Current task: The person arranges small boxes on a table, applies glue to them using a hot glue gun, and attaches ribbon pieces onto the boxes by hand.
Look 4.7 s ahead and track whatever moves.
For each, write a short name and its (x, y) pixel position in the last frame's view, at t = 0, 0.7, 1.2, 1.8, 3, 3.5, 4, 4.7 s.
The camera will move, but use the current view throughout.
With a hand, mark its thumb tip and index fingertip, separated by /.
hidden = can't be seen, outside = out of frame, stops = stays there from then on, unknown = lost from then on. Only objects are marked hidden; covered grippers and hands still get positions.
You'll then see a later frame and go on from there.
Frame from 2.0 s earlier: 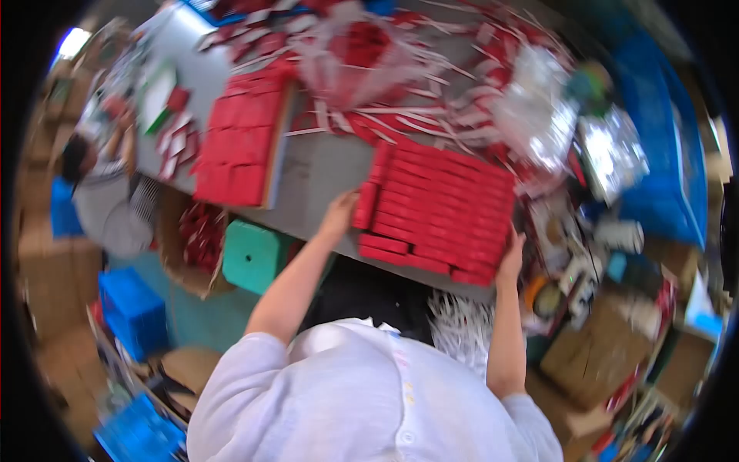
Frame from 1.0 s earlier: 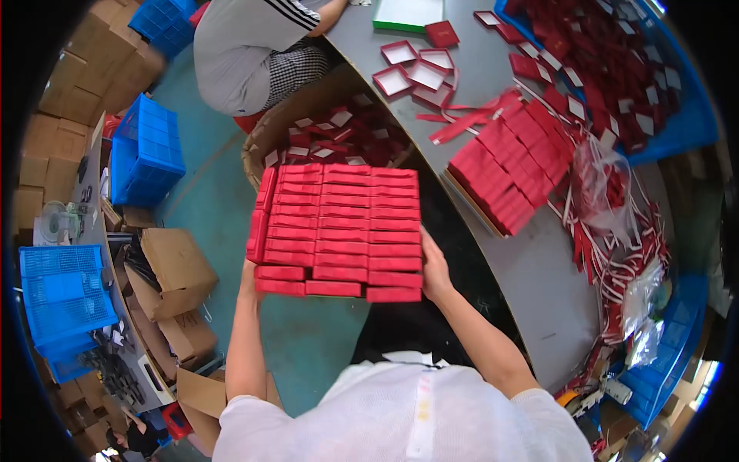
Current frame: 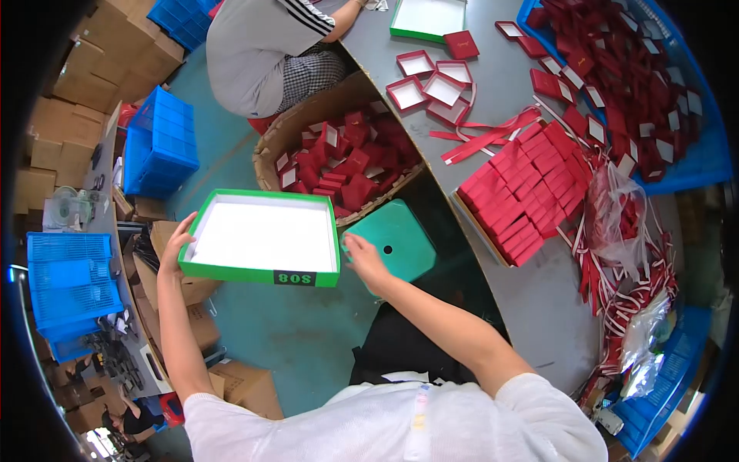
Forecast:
green tray with white interior: (263, 237) (431, 61) (478, 28) stops
cardboard tray of small red boxes: (525, 191) (525, 191) (525, 191) (533, 199) (579, 345) (585, 334) stops
left hand: (195, 237)/(199, 212) (401, 82)/(362, 58) (481, 77)/(480, 70) (499, 157)/(495, 169) (568, 347)/(564, 339) (577, 316)/(573, 311) (575, 319)/(570, 311) (581, 319)/(578, 305)

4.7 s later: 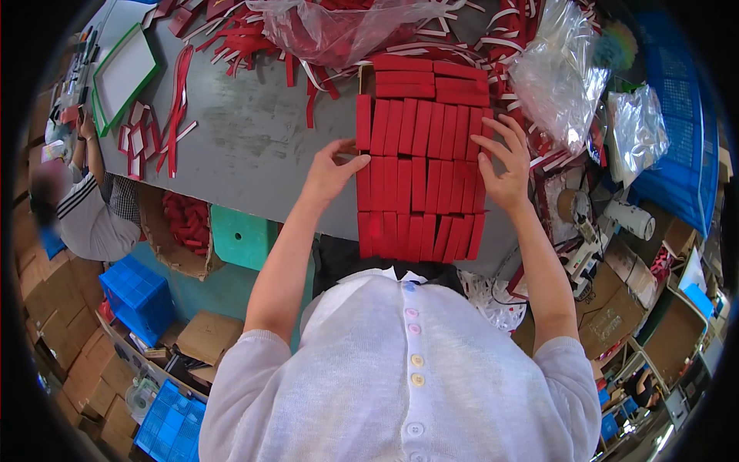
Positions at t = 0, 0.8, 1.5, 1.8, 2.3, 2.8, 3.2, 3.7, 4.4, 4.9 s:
clear plastic bag of red ribbon pieces: (346, 20) (346, 20) (346, 20) (346, 20) (346, 20) (346, 20) (346, 20) outside (333, 12) outside
left hand: (369, 157)/(363, 140) (367, 181)/(363, 148) (374, 92)/(362, 79) (375, 98)/(363, 83) (378, 96)/(369, 89) (376, 98)/(367, 91) (354, 145)/(355, 130) (331, 29)/(336, 17) (240, 2)/outside (331, 11)/outside
right hand: (489, 155)/(479, 139) (493, 180)/(467, 172) (488, 114)/(493, 87) (470, 111)/(479, 85) (425, 122)/(430, 96) (417, 121)/(419, 95) (563, 258)/(571, 257) (564, 268)/(569, 276) (564, 256)/(578, 263) (584, 269)/(585, 273)

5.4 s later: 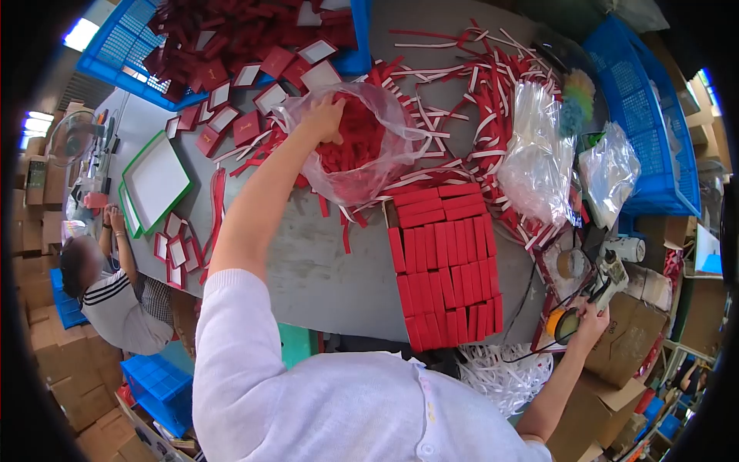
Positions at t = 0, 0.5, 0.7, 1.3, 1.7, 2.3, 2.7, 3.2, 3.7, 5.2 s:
white hot glue gun: (608, 281) (600, 250) (592, 248) (565, 231) (541, 212) (505, 211) (479, 204) (450, 203) (445, 203) (432, 228)
bunch of red ribbon pieces: hidden hidden (345, 113) (340, 123) (325, 129) (322, 126) (364, 197) (375, 200) (375, 199) (383, 206)
left hand: (342, 130)/(344, 102) (348, 139)/(356, 104) (351, 127)/(344, 94) (354, 128)/(353, 123) (334, 116)/(346, 117) (334, 117)/(340, 121) (384, 194)/(386, 202) (400, 199)/(396, 202) (399, 200)/(393, 203) (408, 208)/(399, 208)
right hand: (592, 300)/(593, 298) (571, 277)/(574, 267) (567, 274)/(567, 265) (559, 260)/(544, 245) (529, 256)/(524, 244) (518, 252)/(493, 233) (488, 240)/(471, 217) (467, 212)/(444, 216) (457, 214)/(437, 226) (433, 250)/(444, 233)

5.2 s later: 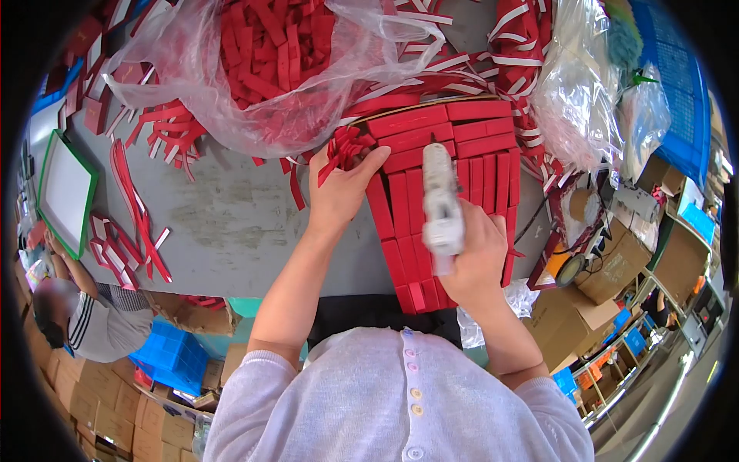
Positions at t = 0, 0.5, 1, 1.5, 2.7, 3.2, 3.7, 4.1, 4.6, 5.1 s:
white hot glue gun: (441, 202) (473, 206) (471, 212) (453, 231) (552, 220) stops
bunch of red ribbon pieces: (345, 150) (348, 162) (348, 161) (340, 165) (362, 217) (349, 177) (372, 131) (318, 130) (335, 131) (342, 138)
short red ribbon piece: hidden hidden hidden hidden (426, 199) (421, 179) (414, 121) (406, 119) stops
left hand: (390, 150)/(374, 149) (388, 162)/(372, 160) (389, 163)/(375, 160) (385, 166)/(369, 161) (413, 219)/(405, 224) (393, 172)/(388, 170) (396, 120)/(380, 116) (353, 119)/(348, 117) (370, 126)/(369, 124) (371, 130)/(365, 123)
right hand: (440, 229)/(457, 202) (491, 224)/(454, 212) (459, 239)/(456, 228) (465, 265)/(485, 239) (457, 201)/(455, 194) (451, 186)/(444, 174) (445, 116)/(451, 105) (435, 144)/(427, 119) (425, 145)/(419, 120) (427, 164)/(422, 130)

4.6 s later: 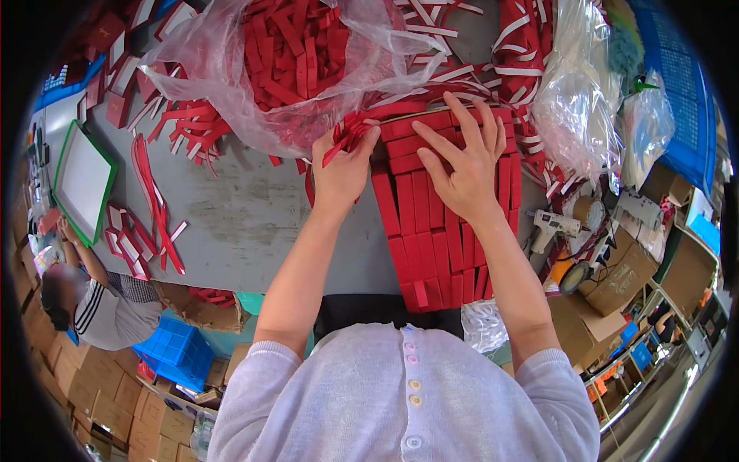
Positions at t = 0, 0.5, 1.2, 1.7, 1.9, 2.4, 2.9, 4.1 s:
bunch of red ribbon pieces: (346, 136) (352, 142) (351, 179) (374, 168) (379, 157) (352, 145) (358, 144) (358, 143)
short red ribbon piece: hidden hidden (409, 162) (421, 159) (421, 146) stops
left hand: (378, 132)/(377, 130) (378, 135)/(374, 129) (375, 147)/(388, 165) (403, 163)/(390, 166) (402, 154)/(386, 152) (377, 142)/(369, 145) (385, 148)/(377, 149) (382, 147)/(374, 146)
right hand: (428, 150)/(422, 127) (426, 165)/(421, 135) (441, 167)/(443, 150) (443, 155)/(445, 144) (448, 140)/(459, 129) (437, 161)/(435, 143) (437, 164)/(432, 144) (437, 168)/(436, 145)

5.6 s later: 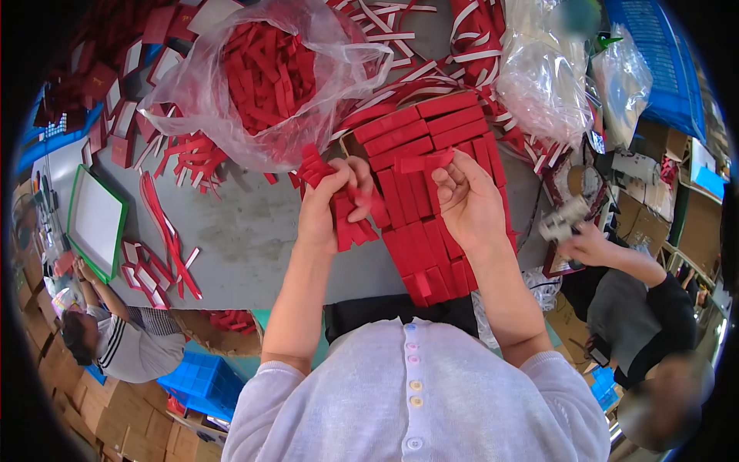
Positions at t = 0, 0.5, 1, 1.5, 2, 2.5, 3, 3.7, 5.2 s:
bunch of red ribbon pieces: (341, 199) (351, 181) (372, 169) (344, 165) (347, 164) (299, 177) (291, 199) (302, 176) (291, 162)
short red ribbon piece: (423, 162) (401, 175) (401, 152) (397, 155) (397, 155) hidden hidden hidden hidden
left hand: (350, 165)/(349, 174) (385, 178)/(378, 181) (384, 170)/(373, 162) (368, 162)/(361, 166) (369, 161)/(360, 165) (325, 168)/(324, 172) (315, 197)/(314, 201) (320, 189)/(309, 185) (304, 176)/(288, 168)
right hand: (464, 152)/(457, 152) (434, 166)/(430, 157) (424, 146)/(430, 134) (414, 175)/(412, 153) (414, 173)/(412, 154) (356, 163)/(374, 98) (327, 182)/(349, 108) (485, 326)/(503, 308) (456, 404)/(462, 394)

